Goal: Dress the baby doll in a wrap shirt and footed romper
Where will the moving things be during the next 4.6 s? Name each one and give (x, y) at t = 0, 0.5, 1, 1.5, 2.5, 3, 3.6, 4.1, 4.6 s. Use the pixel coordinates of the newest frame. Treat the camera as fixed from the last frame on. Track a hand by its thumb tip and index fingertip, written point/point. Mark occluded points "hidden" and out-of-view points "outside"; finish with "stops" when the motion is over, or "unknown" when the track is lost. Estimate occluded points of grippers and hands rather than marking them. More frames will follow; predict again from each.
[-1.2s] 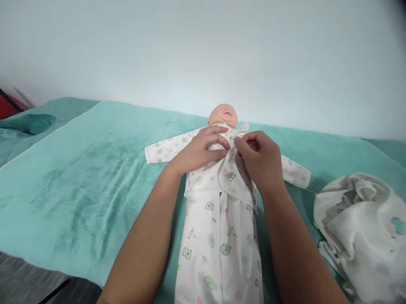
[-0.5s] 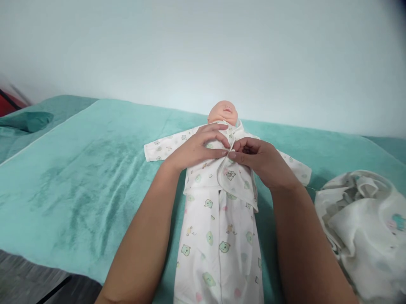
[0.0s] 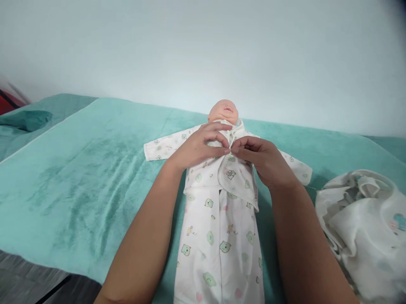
baby doll with white cloth body: (221, 154) (221, 154) (221, 154) (221, 154) (221, 154) (221, 154) (221, 154) (218, 154) (231, 155)
bear-print baby shirt: (221, 167) (221, 166) (221, 167) (221, 167) (222, 168) (245, 160) (268, 173) (184, 169) (188, 163)
left hand: (228, 151)/(228, 153) (229, 146)/(238, 145) (225, 151)/(233, 146) (226, 148)/(230, 150) (226, 154)/(228, 152) (207, 133)/(206, 134) (156, 121)/(156, 117) (177, 138)/(182, 139) (172, 134)/(177, 136)
right hand: (233, 150)/(234, 152) (231, 145)/(233, 152) (229, 151)/(229, 155) (230, 150)/(231, 153) (229, 149)/(232, 156) (257, 138)/(258, 146) (305, 160)/(305, 159) (189, 137)/(191, 135) (207, 128)/(201, 124)

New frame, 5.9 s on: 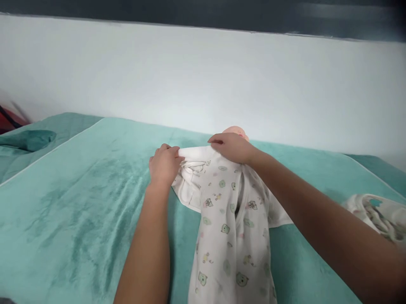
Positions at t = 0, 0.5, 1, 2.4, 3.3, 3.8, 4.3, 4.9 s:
baby doll with white cloth body: (233, 176) (224, 170) (224, 171) (221, 173) stops
bear-print baby shirt: (190, 182) (271, 200) (270, 201) (277, 204) stops
bear-print baby pants: (233, 232) (233, 232) (233, 232) (222, 237) (222, 251) (230, 263) (230, 276) (238, 295)
left hand: (181, 158)/(180, 160) (190, 150)/(194, 141) (255, 167)/(254, 162) (215, 158)/(205, 152) (203, 205)/(199, 184) (206, 224)/(201, 200) (199, 236)/(194, 232) (205, 271)/(200, 255)
right hand: (216, 143)/(209, 144) (256, 164)/(251, 159) (267, 165)/(258, 157) (234, 170)/(237, 160) (242, 203)/(241, 187) (251, 208)/(252, 199) (248, 233)/(257, 236) (262, 278)/(266, 277)

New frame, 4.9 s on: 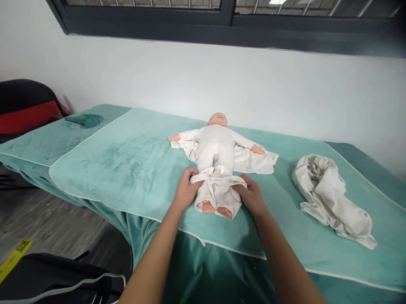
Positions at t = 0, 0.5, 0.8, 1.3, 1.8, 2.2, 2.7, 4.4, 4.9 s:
bear-print baby pants: (217, 191) (217, 192) (228, 214) (223, 204) (234, 241) hidden (252, 270) (177, 169) (166, 160)
left hand: (201, 180)/(198, 175) (215, 213)/(202, 177) (215, 206)/(208, 183) (189, 212)/(210, 180) (205, 211)/(205, 214) (219, 180)/(199, 170) (209, 187)/(187, 178) (180, 165)/(182, 160) (208, 157)/(204, 152)
right hand: (231, 185)/(234, 187) (224, 212)/(230, 192) (241, 201)/(233, 201) (256, 201)/(238, 185) (253, 213)/(268, 216) (275, 270)/(250, 239) (270, 197)/(284, 188) (199, 150)/(197, 147) (218, 126)/(223, 127)

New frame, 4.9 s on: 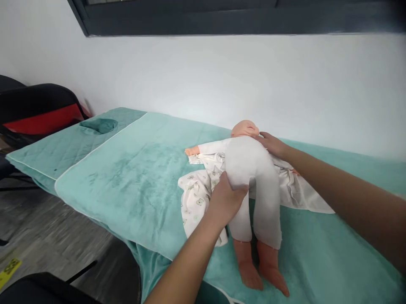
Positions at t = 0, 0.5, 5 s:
baby doll with white cloth body: (247, 160) (185, 136) (183, 140)
left hand: (246, 185)/(235, 174) (184, 143)/(183, 140) unknown
right hand: (252, 137)/(255, 137) (197, 113)/(201, 114) outside

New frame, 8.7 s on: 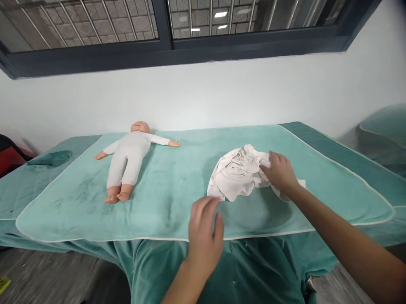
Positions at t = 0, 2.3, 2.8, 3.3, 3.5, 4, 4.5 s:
white wrap shirt: (251, 173) (247, 172) (234, 178) (224, 183) (214, 187) (214, 176) (214, 182)
white romper with teal prints: (232, 176) hidden (240, 161) (315, 168) (311, 174) stops
right hand: (262, 165)/(269, 153) (220, 189)/(218, 169) (260, 165)/(262, 156) (295, 180)/(299, 168) (252, 175)/(252, 162) (244, 159)/(241, 153) (265, 154)/(272, 151)

